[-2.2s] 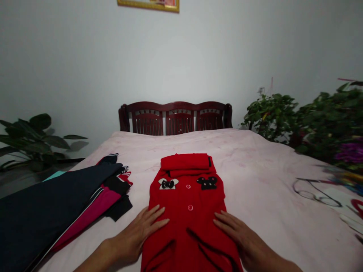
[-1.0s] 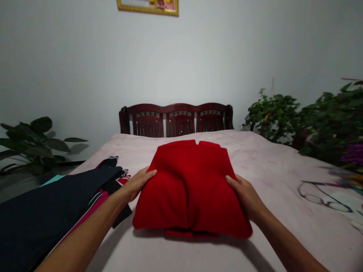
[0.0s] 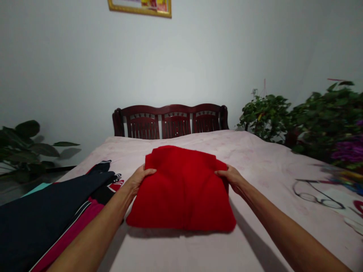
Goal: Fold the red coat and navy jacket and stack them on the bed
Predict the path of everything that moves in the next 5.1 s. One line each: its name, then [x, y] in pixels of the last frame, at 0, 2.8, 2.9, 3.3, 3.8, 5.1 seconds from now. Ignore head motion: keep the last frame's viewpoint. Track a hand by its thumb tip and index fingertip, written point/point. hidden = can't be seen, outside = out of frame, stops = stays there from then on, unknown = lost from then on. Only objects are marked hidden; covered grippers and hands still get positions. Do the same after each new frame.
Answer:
red coat: [183, 190] hidden [254, 178] stops
navy jacket with teal panels: [43, 218] [43, 218] [43, 218] [43, 218] [43, 218] outside
left hand: [158, 172]/[158, 165] [152, 232]/[156, 225] [152, 232]/[156, 226] [150, 236]/[158, 229] [144, 242]/[155, 228] [103, 191]/[110, 188]

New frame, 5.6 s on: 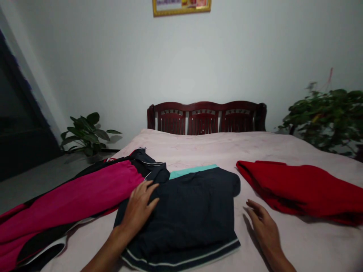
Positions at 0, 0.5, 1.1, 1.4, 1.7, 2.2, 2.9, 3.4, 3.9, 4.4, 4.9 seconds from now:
navy jacket with teal panels: [181, 218] [181, 215] [185, 141] [187, 183] [188, 186] [191, 197] [190, 201] [185, 201] [187, 205] [186, 203] [190, 203]
left hand: [156, 197]/[158, 185] [143, 213]/[134, 199] [146, 138]/[144, 128] [143, 197]/[149, 194] [141, 209]/[149, 207] [132, 209]/[146, 203] [139, 175]/[144, 169] [143, 184]/[144, 186] [173, 188]/[175, 185] [198, 256]/[209, 268] [172, 166]/[175, 159]
right hand: [249, 206]/[248, 200] [216, 193]/[220, 187] [228, 146]/[233, 142] [240, 182]/[238, 176] [227, 196]/[222, 178] [236, 208]/[233, 208] [235, 223]/[228, 218] [232, 226]/[226, 222] [217, 217]/[213, 218] [209, 229]/[209, 229] [212, 229]/[210, 229]

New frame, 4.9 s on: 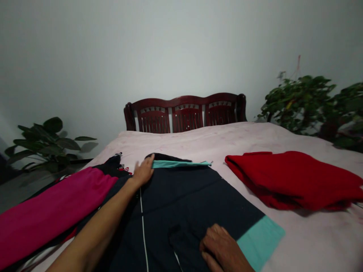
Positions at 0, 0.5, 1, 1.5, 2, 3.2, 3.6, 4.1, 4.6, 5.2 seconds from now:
navy jacket with teal panels: [179, 215] [173, 219] [174, 233] [187, 233] [184, 232] stops
left hand: [153, 174]/[156, 164] [150, 204]/[153, 192] [110, 246]/[104, 230] [123, 230]/[126, 215] [111, 241]/[113, 223] [109, 244]/[113, 226] stops
right hand: [206, 254]/[203, 255] [208, 246]/[201, 240] [251, 211]/[255, 205] [280, 224]/[276, 220] [278, 229]/[275, 223] stops

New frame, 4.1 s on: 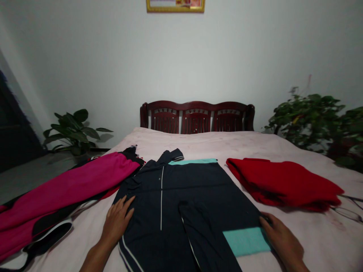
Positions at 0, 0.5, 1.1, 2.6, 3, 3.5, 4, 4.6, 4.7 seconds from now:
navy jacket with teal panels: [185, 209] [185, 209] [185, 209] [184, 198] [185, 198] [179, 194] stops
left hand: [130, 208]/[133, 197] [130, 207]/[133, 197] [130, 207]/[133, 197] [141, 202]/[140, 213] [149, 204]/[149, 210] [141, 211]/[141, 210] [149, 201]/[146, 199] [148, 209]/[155, 206] [148, 211]/[156, 207]
right hand: [261, 215]/[259, 214] [261, 215]/[259, 213] [261, 215]/[259, 213] [224, 198]/[221, 192] [244, 241]/[239, 239] [220, 196]/[219, 193] [209, 208]/[207, 195] [195, 177]/[182, 166] [189, 180]/[177, 172]

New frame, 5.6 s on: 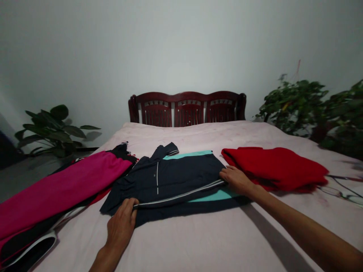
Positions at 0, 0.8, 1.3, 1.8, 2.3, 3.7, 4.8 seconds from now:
navy jacket with teal panels: [175, 185] [175, 186] [175, 187] [175, 186] [175, 187] [179, 185] [181, 192]
left hand: [133, 208]/[138, 205] [128, 214]/[136, 210] [128, 214]/[135, 214] [113, 205]/[112, 198] [119, 217]/[119, 217] [124, 208]/[125, 210] [164, 209]/[164, 194]
right hand: [230, 178]/[224, 180] [256, 201]/[243, 197] [215, 194]/[213, 183] [234, 191]/[233, 182] [234, 190]/[233, 183] [244, 187]/[248, 186] [200, 204]/[199, 190]

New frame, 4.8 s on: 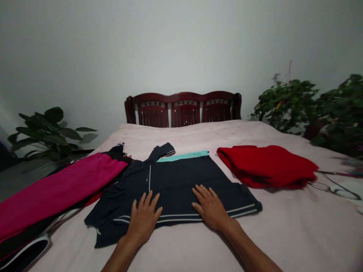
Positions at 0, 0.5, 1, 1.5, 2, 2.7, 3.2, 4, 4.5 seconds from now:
right hand: [194, 203]/[193, 189] [217, 192]/[220, 183] [218, 191]/[219, 183] [218, 191]/[219, 184] [218, 191]/[219, 183] [218, 191]/[219, 183] [216, 183]/[214, 180] [183, 163]/[180, 154] [188, 157]/[185, 156]

